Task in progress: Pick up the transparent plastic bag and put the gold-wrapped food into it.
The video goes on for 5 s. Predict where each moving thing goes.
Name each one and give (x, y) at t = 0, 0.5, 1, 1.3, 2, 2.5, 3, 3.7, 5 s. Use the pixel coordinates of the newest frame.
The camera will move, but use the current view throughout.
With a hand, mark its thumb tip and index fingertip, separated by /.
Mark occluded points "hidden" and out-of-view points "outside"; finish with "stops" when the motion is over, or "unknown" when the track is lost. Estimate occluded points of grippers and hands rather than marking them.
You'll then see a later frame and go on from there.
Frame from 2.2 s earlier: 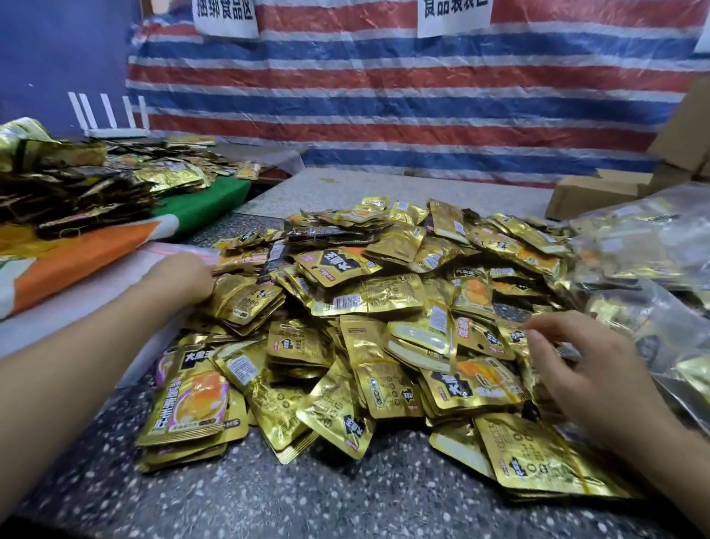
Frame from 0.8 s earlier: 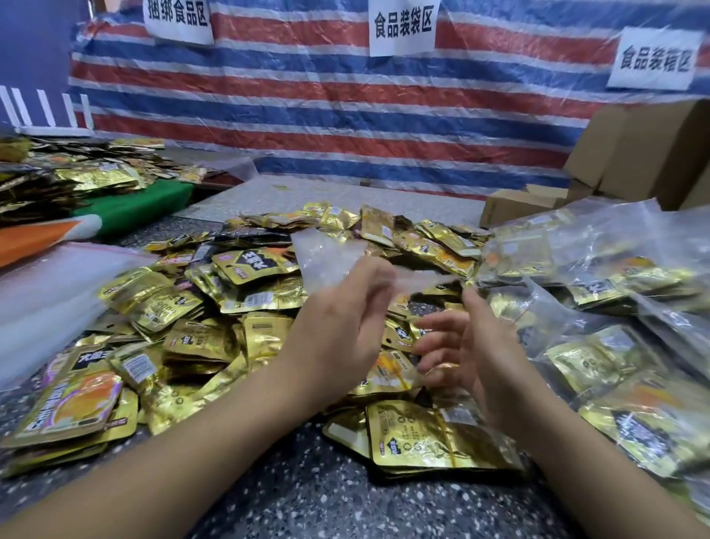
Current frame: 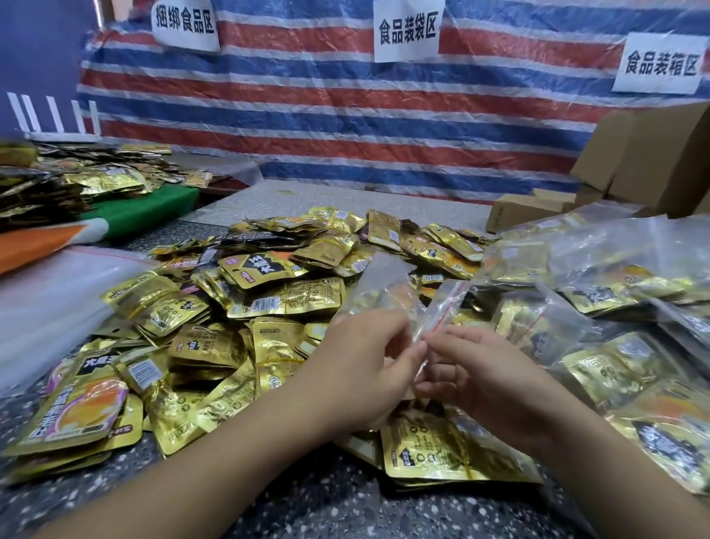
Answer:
transparent zip bag: (399, 306) (403, 301) (404, 302) (414, 309) (427, 309) (469, 296) (358, 217) (374, 348) (365, 346)
gold snack packet bundle with black logo: (397, 293) (397, 293) (397, 293) (397, 293) (397, 293) (397, 293) (403, 296) (411, 301) (430, 162)
left hand: (426, 342)/(404, 358) (424, 358)/(407, 361) (411, 347)/(401, 362) (362, 284)/(361, 309) (381, 286)/(374, 309) (434, 349)/(438, 299) (269, 196)/(314, 217) (316, 221)/(347, 248) (319, 224)/(337, 248)
right hand: (416, 339)/(408, 356) (413, 341)/(410, 364) (412, 345)/(401, 368) (468, 324)/(472, 346) (457, 308)/(490, 354) (484, 305)/(484, 335) (507, 273)/(492, 295) (385, 292)/(389, 303) (432, 163)/(416, 151)

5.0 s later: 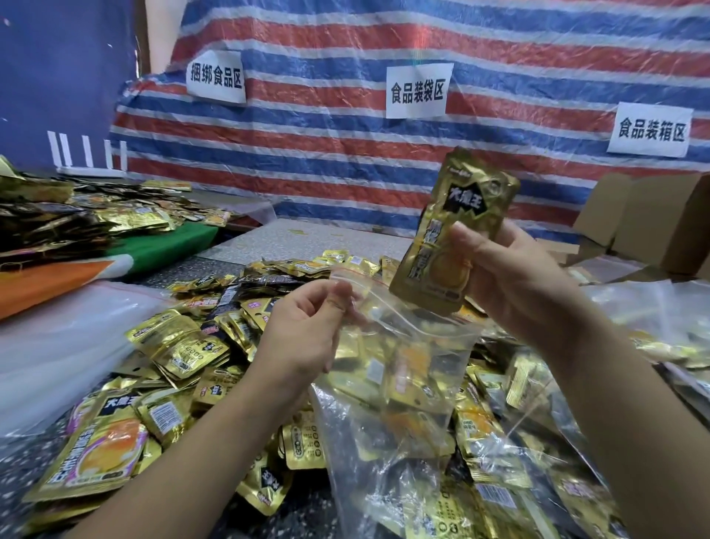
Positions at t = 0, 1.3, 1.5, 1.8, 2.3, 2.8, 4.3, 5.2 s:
transparent zip bag: (388, 400) (396, 423) (398, 425) (388, 420) (415, 348) (423, 307) (362, 390) (372, 393)
gold snack packet bundle with black logo: (455, 231) (433, 363) (430, 371) (388, 400) (415, 346) (414, 384) (358, 443) (365, 451)
gold snack packet bundle with barcode: (332, 348) (332, 348) (332, 348) (332, 348) (332, 348) (332, 348) (332, 348) (382, 350)
left hand: (348, 279)/(363, 301) (377, 302)/(393, 325) (384, 308)/(403, 321) (358, 288)/(374, 315) (351, 222)/(371, 249) (370, 176)/(397, 205) (327, 256)/(345, 273) (336, 263)/(352, 279)
right hand: (455, 230)/(439, 217) (415, 361)/(406, 352) (408, 378)/(396, 361) (398, 320)/(408, 356) (458, 275)/(450, 291) (485, 226)/(474, 238) (342, 342)/(346, 355) (375, 360)/(378, 349)

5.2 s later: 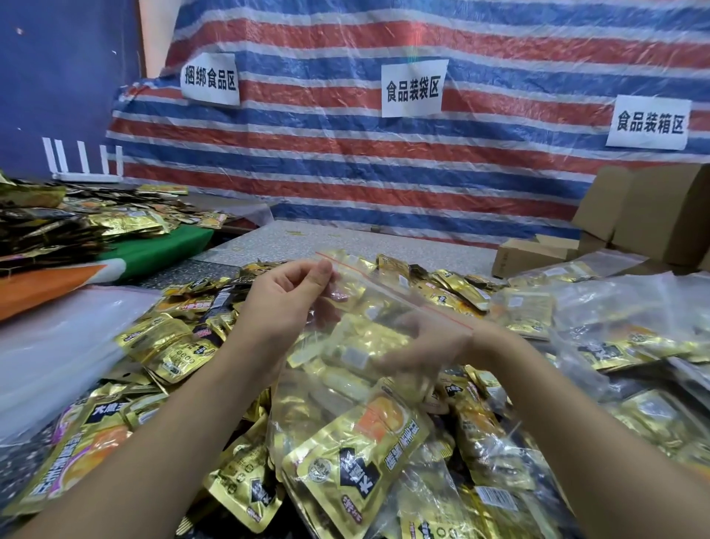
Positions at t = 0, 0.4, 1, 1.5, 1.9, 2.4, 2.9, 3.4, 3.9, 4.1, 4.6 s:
transparent zip bag: (366, 395) (365, 392) (367, 391) (367, 392) (364, 393) (367, 401) (368, 396) (416, 304) (411, 314) (428, 312) (438, 311)
gold snack packet bundle with black logo: (361, 456) (358, 464) (362, 462) (362, 463) (364, 464) (362, 477) (363, 483) (394, 417) (389, 407) (388, 381) (406, 388)
gold snack packet bundle with barcode: (372, 349) (437, 258) (442, 222) (414, 263) (406, 302) (402, 340) (368, 392) (410, 341) (397, 343) (409, 334) (424, 342)
left hand: (327, 261)/(344, 277) (337, 272)/(346, 283) (342, 270)/(350, 279) (340, 268)/(346, 279) (338, 266)/(353, 284) (353, 276)/(369, 289) (341, 261)/(358, 281) (353, 174)/(388, 200) (390, 183)/(406, 205) (437, 181)/(451, 204) (434, 180)/(441, 193)
right hand: (371, 361)/(374, 349) (423, 276)/(424, 276) (439, 234)/(425, 225) (417, 270)/(399, 271) (400, 309)/(415, 324) (396, 337)/(419, 346) (382, 273)/(405, 308) (462, 212)/(483, 225) (457, 221)/(471, 209) (458, 196)/(457, 204) (452, 207)/(458, 228)

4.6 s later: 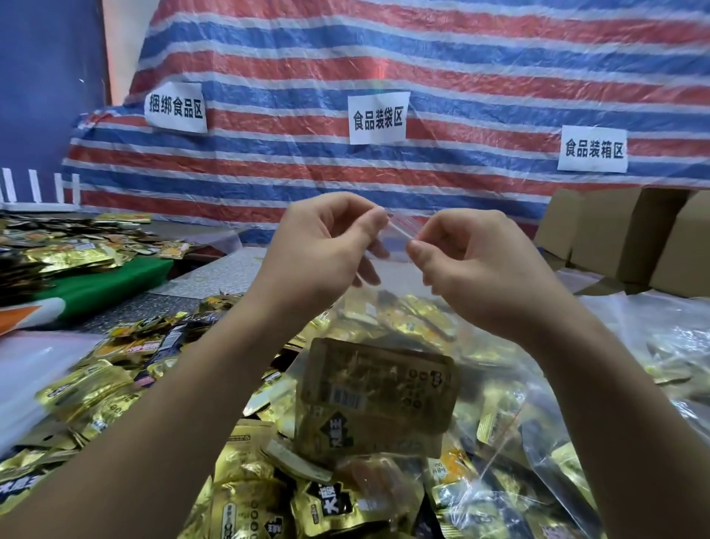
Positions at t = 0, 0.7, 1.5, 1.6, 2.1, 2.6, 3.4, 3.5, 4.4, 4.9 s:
transparent zip bag: (394, 350) (368, 330) (372, 342) (375, 340) (344, 292) (312, 284) (326, 298) (350, 310) (492, 338) (504, 332)
gold snack packet bundle with black logo: (361, 439) (333, 423) (337, 428) (333, 424) (291, 394) (269, 382) (274, 384) (294, 383) hidden hidden
gold snack packet bundle with barcode: (379, 386) (372, 382) (376, 395) (372, 394) (326, 360) (304, 348) (318, 355) (337, 369) hidden hidden
left hand: (382, 213)/(390, 227) (395, 189)/(407, 214) (390, 196)/(397, 220) (383, 193)/(391, 219) (315, 154)/(325, 179) (278, 149)/(288, 168) (306, 167)/(315, 191) (335, 176)/(342, 205) (379, 205)/(362, 172) (398, 227)/(397, 218)
right hand: (403, 240)/(409, 262) (405, 204)/(404, 223) (398, 209)/(402, 235) (396, 212)/(400, 239) (394, 240)/(403, 267) (400, 261)/(409, 284) (389, 272)/(405, 301) (339, 287)/(369, 244) (486, 302)/(488, 310) (452, 298)/(469, 333)

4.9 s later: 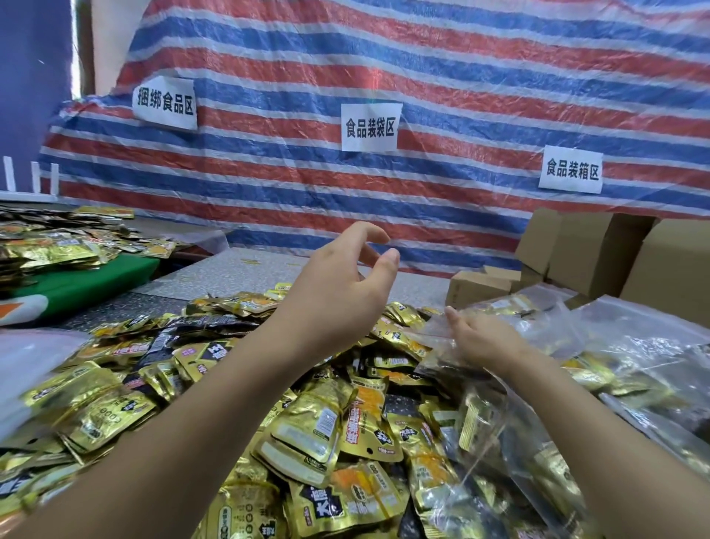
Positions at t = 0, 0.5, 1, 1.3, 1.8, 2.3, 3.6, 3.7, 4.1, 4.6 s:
transparent zip bag: (488, 345) (490, 362) stops
transparent zip bag: hidden hidden hidden outside outside outside (304, 346) (307, 349) (333, 358) (338, 381)
left hand: (396, 245)/(395, 235) (400, 260)/(406, 275) (415, 243)/(379, 323) (337, 259)/(330, 292) (81, 340)/(35, 340) (83, 359)/(64, 366) (350, 354)/(371, 336) (352, 363)/(373, 345) (356, 365)/(347, 361) (337, 350)/(333, 365)
right hand: (440, 309)/(453, 343) (407, 300)/(425, 330) (400, 291)/(419, 326) (390, 293)/(413, 330) (380, 293)/(411, 330) (372, 301)/(403, 335) (376, 297)/(361, 338) (371, 313)/(363, 343) (345, 337)/(333, 352) (333, 342)/(328, 359)

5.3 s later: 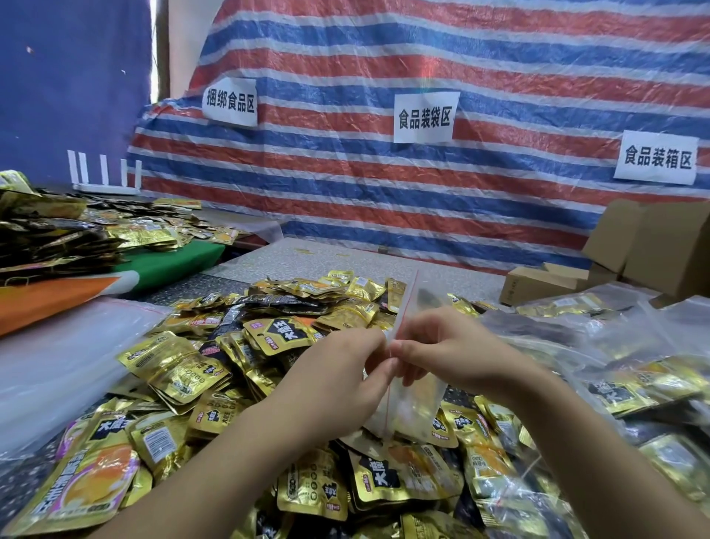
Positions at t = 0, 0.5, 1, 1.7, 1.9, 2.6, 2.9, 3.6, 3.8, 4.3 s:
transparent zip bag: (413, 361) (416, 365) (392, 329) (409, 350) (429, 354) (404, 324) (388, 300) (388, 304) (391, 301) (390, 298)
gold snack packet bundle with orange label: (427, 420) (427, 420) (427, 420) (427, 420) (427, 420) (427, 420) (427, 420) (423, 405) (422, 402) (452, 360)
left hand: (400, 359)/(385, 369) (391, 350)/(388, 372) (326, 296)/(328, 324) (376, 310)/(366, 342) (424, 357)/(408, 298) (369, 305)/(361, 317) (327, 279)/(331, 296) stops
right hand: (388, 343)/(389, 362) (388, 341)/(387, 360) (439, 310)/(443, 337) (420, 301)/(444, 330) (439, 296)/(457, 326) (451, 269)/(458, 314) (434, 329)/(447, 359) (405, 383)/(427, 383) (408, 378)/(427, 382) (447, 344)/(455, 346)

